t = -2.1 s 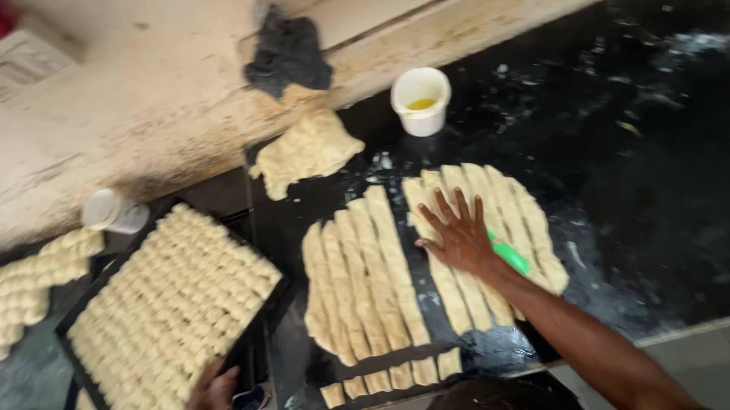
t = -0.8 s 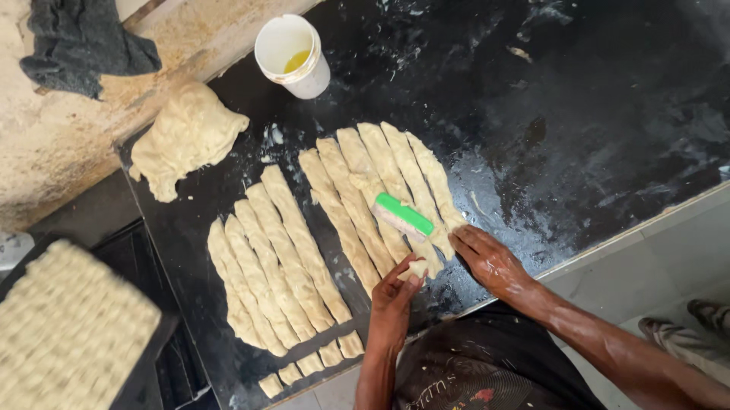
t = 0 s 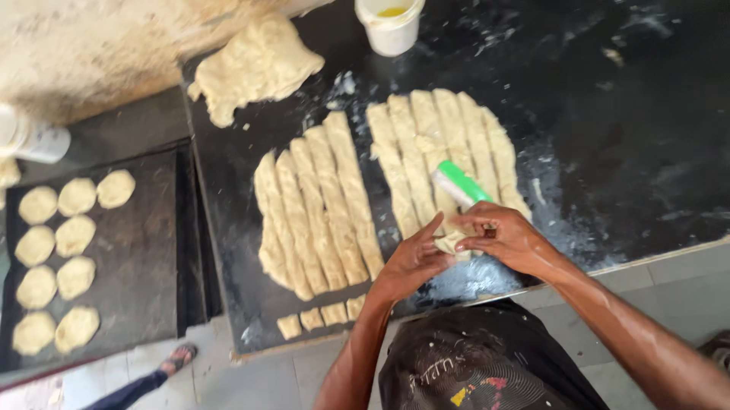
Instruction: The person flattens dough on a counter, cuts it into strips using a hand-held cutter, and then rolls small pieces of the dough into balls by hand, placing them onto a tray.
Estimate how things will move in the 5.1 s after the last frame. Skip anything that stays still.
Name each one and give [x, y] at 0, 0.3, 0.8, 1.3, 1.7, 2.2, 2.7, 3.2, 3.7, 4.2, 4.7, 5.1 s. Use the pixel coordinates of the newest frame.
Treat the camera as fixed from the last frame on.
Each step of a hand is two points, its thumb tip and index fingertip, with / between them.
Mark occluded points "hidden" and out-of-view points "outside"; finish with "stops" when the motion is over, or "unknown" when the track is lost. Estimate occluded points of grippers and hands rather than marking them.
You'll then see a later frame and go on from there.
small dough piece: [452, 240] [401, 252] [387, 260] [400, 257] [381, 237] [362, 235] stops
small dough piece: [376, 301] [376, 301] [376, 301] [376, 301] [376, 301] [369, 288] [352, 255] [397, 263] [404, 272] [388, 262] [427, 249] [560, 115]
left hand: [447, 259]/[446, 229] [403, 251]/[414, 235] [387, 261]/[384, 250] [391, 256]/[396, 247] [356, 274]/[355, 257] [363, 290]/[369, 280] [355, 255]/[354, 244] [394, 269]/[390, 252] [396, 269]/[406, 255] [387, 265]/[385, 248] [413, 258]/[419, 249] [483, 201]/[473, 171]
right hand: [455, 247]/[450, 224] [427, 266]/[404, 246] [406, 276]/[403, 277] [407, 279]/[390, 255] [388, 239]/[380, 230] [415, 153]/[405, 148] [420, 186]/[414, 178] [403, 266]/[391, 248] [414, 276]/[404, 265] [402, 279]/[396, 277] [439, 272]/[427, 248] [571, 119]/[568, 110]

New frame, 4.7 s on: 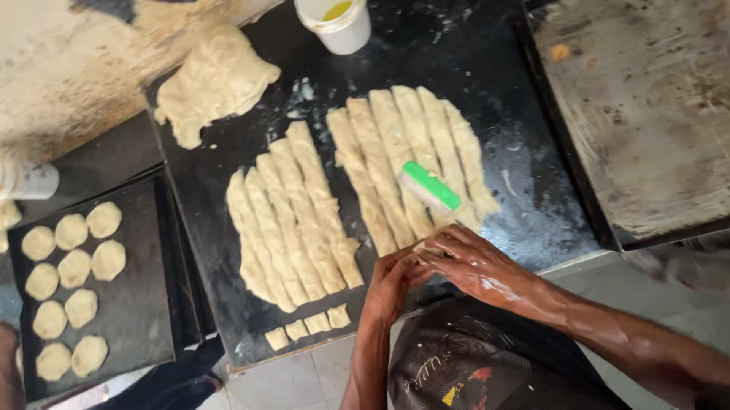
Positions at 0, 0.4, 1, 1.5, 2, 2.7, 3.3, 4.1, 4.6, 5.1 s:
green-handled dough scraper: [428, 188] [428, 188] [428, 188] [428, 188] [428, 188] [422, 194] [401, 241] outside outside [531, 51]
empty worn metal baking tray: [644, 114] [644, 114] [644, 114] [679, 78] [656, 100] [656, 100] [656, 100] [722, 81] [726, 79] outside
small dough piece: [424, 248] [562, 79] [571, 8] [541, 11] [577, 2] [497, 98] [444, 162] hidden hidden hidden
left hand: [413, 258]/[419, 246] [471, 199]/[460, 165] [373, 249]/[373, 238] [384, 250]/[389, 238] [359, 263]/[363, 252] [417, 266]/[421, 256] [378, 224]/[377, 216] [574, 155]/[542, 130] [562, 157]/[543, 121] [561, 156]/[549, 118]
right hand: [437, 273]/[421, 251] [570, 86]/[566, 76] [588, 28]/[586, 23] [563, 99]/[564, 81] [549, 26]/[565, 6] [417, 201]/[421, 183] [433, 192]/[439, 170] outside [651, 42]/[656, 48] [559, 57]/[563, 55]

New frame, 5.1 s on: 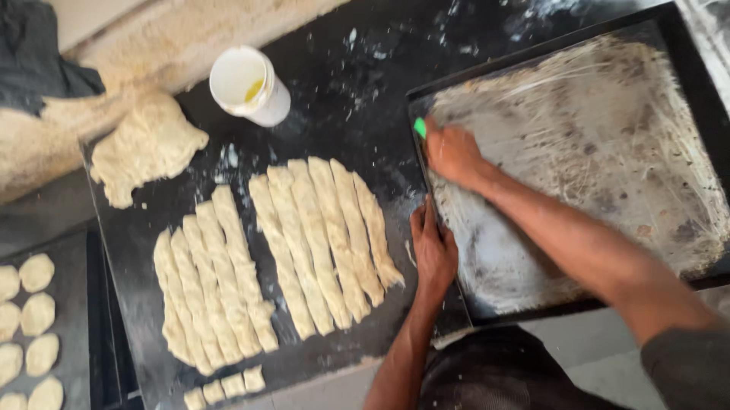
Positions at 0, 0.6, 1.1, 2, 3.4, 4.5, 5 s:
green-handled dough scraper: [423, 130] [533, 103] [516, 79] [483, 227] [545, 136] outside outside
empty worn metal baking tray: [570, 171] [562, 162] [577, 162] [567, 178] [566, 179] [537, 294] outside
left hand: [441, 229]/[427, 196] [443, 225]/[426, 190] [450, 225]/[435, 190] [443, 227]/[426, 194] [439, 224]/[423, 199] [424, 333]/[420, 278] outside
right hand: [448, 135]/[453, 133] [536, 128]/[539, 128] [507, 109]/[514, 113] [544, 226]/[550, 226] [515, 199]/[522, 197] outside outside

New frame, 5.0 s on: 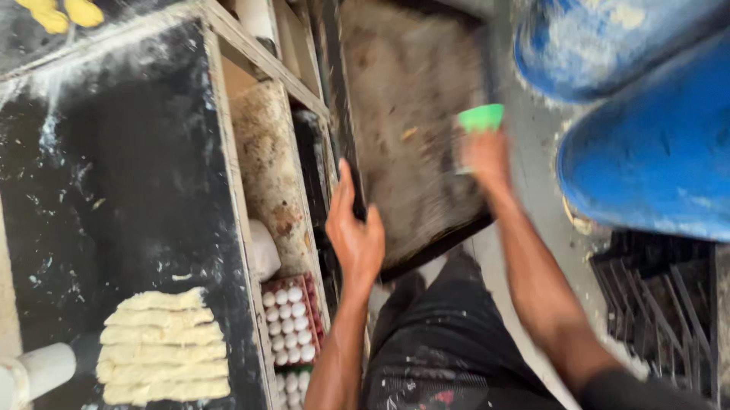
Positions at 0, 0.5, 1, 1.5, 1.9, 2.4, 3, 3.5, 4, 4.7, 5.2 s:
green-handled dough scraper: [479, 128] [547, 215] [508, 172] [439, 196] [312, 280] outside outside outside outside outside outside
empty worn metal baking tray: [413, 125] [391, 83] [380, 186] [216, 201] [243, 266] stops
left hand: [366, 209]/[341, 161] [374, 157]/[384, 119] [335, 301]/[307, 268] [236, 281]/[211, 289] [187, 351]/[185, 347] outside outside outside outside outside outside
right hand: [485, 120]/[501, 111] [552, 189]/[553, 191] [496, 164]/[504, 162] [399, 201]/[410, 199] [268, 285]/[277, 290] outside outside outside outside outside outside

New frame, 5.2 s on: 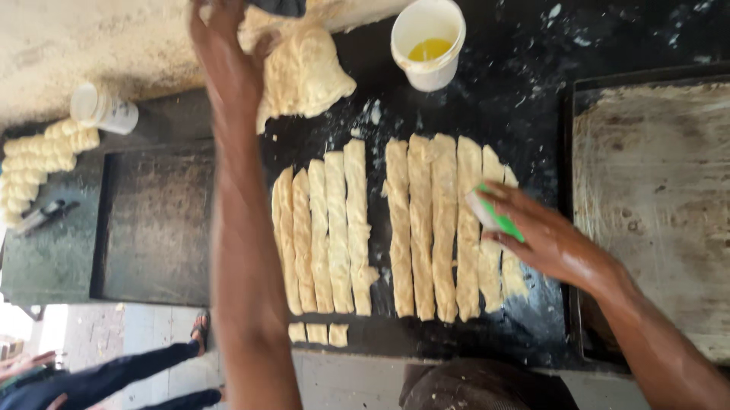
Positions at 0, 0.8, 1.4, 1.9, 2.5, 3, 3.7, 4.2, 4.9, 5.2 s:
green-handled dough scraper: [493, 214] [503, 233] [510, 219] stops
small dough piece: hidden hidden [607, 151] [618, 148] [620, 91] hidden hidden hidden hidden hidden
small dough piece: [338, 335] [338, 335] [338, 335] [338, 335] [338, 335] [336, 346] [398, 358] [415, 338] [424, 351] [428, 347]
left hand: [279, 32]/outside [270, 55]/[241, 1] [288, 299]/[281, 279] [318, 298]/[310, 280] [311, 313]/[310, 296] [335, 362]/[349, 348] [393, 360]/[406, 345] [410, 342]/[421, 328] [422, 353]/[440, 332] [427, 361]/[432, 327]
right hand: [487, 240]/[471, 192] [457, 190]/[453, 162] [611, 132]/[606, 124] [592, 174]/[598, 148] [621, 114]/[620, 101] [564, 248]/[562, 246] [493, 320]/[495, 312] [553, 386]/[551, 370] [437, 385]/[427, 364] [448, 349]/[447, 344]

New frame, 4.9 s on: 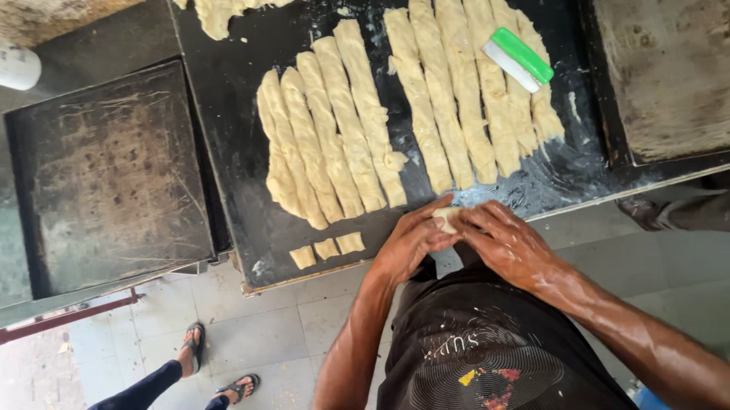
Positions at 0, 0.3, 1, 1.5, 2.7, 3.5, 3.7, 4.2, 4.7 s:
small dough piece: [446, 219] [447, 219] [436, 151] [499, 104] hidden hidden hidden hidden hidden
small dough piece: [350, 243] [350, 243] [350, 243] [350, 243] [306, 248] [442, 224] [433, 213] [457, 231] [461, 200]
left hand: [443, 224]/[452, 202] [452, 226]/[446, 196] [445, 152]/[430, 139] [491, 96]/[498, 89] [305, 259]/[297, 242] [441, 225]/[445, 218] [437, 214]/[437, 210] [459, 233]/[463, 209] [465, 209]/[464, 179]
right hand: [470, 240]/[457, 222] [467, 211]/[465, 207] [480, 107]/[477, 100] [523, 114]/[511, 75] [527, 97]/[525, 96] [498, 185]/[492, 171] [557, 204]/[550, 190] [460, 227]/[458, 215] [476, 198]/[466, 190]

